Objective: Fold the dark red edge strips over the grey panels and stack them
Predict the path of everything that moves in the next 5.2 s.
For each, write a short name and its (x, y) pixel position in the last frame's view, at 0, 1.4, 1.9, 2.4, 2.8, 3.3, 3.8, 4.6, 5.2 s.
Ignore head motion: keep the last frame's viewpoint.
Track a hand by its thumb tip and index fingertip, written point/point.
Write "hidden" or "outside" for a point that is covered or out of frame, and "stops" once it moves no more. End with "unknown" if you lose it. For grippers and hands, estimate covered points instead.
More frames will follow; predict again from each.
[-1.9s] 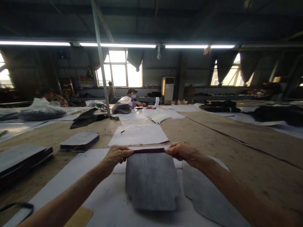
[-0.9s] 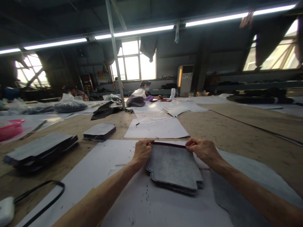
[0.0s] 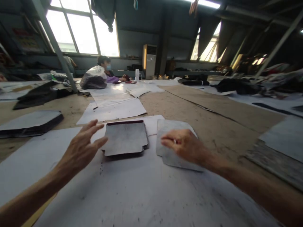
grey panel with dark red edge: (177, 143) hidden (218, 220) outside outside outside outside outside outside
left hand: (108, 141)/(109, 131) (171, 150)/(171, 140) (165, 153)/(163, 158) (130, 209)/(138, 184) (129, 207)/(142, 191) (123, 202)/(143, 201) (127, 208)/(142, 203) (119, 201)/(130, 190) (162, 204)/(179, 200)

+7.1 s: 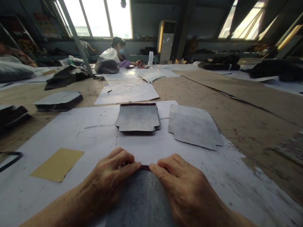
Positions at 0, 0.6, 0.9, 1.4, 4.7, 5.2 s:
grey panel with dark red edge: (143, 199) (128, 196) (127, 194) (125, 191) (134, 158) (136, 125)
left hand: (124, 168)/(144, 166) (118, 170)/(133, 169) (116, 170)/(133, 168) (100, 196)/(121, 184) unknown
right hand: (167, 175)/(154, 174) (148, 170)/(138, 169) (142, 176)/(131, 171) (139, 173)/(125, 168) (160, 164)/(157, 163) (151, 111)/(151, 116)

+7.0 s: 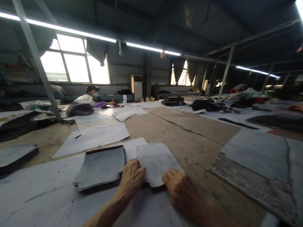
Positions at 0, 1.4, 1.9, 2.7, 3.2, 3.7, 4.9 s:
grey panel with dark red edge: (158, 163) hidden (151, 219) outside outside outside outside

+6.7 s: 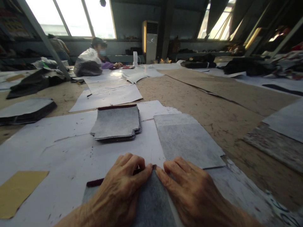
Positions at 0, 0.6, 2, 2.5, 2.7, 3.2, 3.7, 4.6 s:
grey panel with dark red edge: (144, 201) (145, 199) (110, 206) (96, 218) (101, 157) (117, 122) (116, 121) (114, 121)
left hand: (138, 179)/(155, 172) (142, 187)/(158, 168) (105, 186)/(108, 192) (81, 174)/(83, 183) (78, 119)/(78, 127) (102, 106)/(100, 106) (101, 105)/(99, 103) (119, 140)/(122, 130)
right hand: (170, 181)/(156, 173) (172, 179)/(159, 175) (131, 180)/(134, 186) (150, 160)/(155, 170) (136, 109)/(142, 118) (131, 102)/(135, 102) (134, 100)/(137, 98) (188, 166)/(181, 155)

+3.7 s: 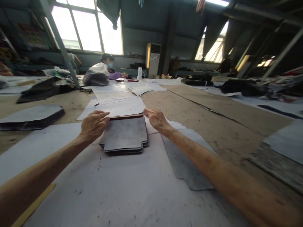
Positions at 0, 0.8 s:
left hand: (111, 116)/(109, 114) (131, 153)/(133, 143)
right hand: (142, 114)/(144, 111) (198, 185)/(190, 173)

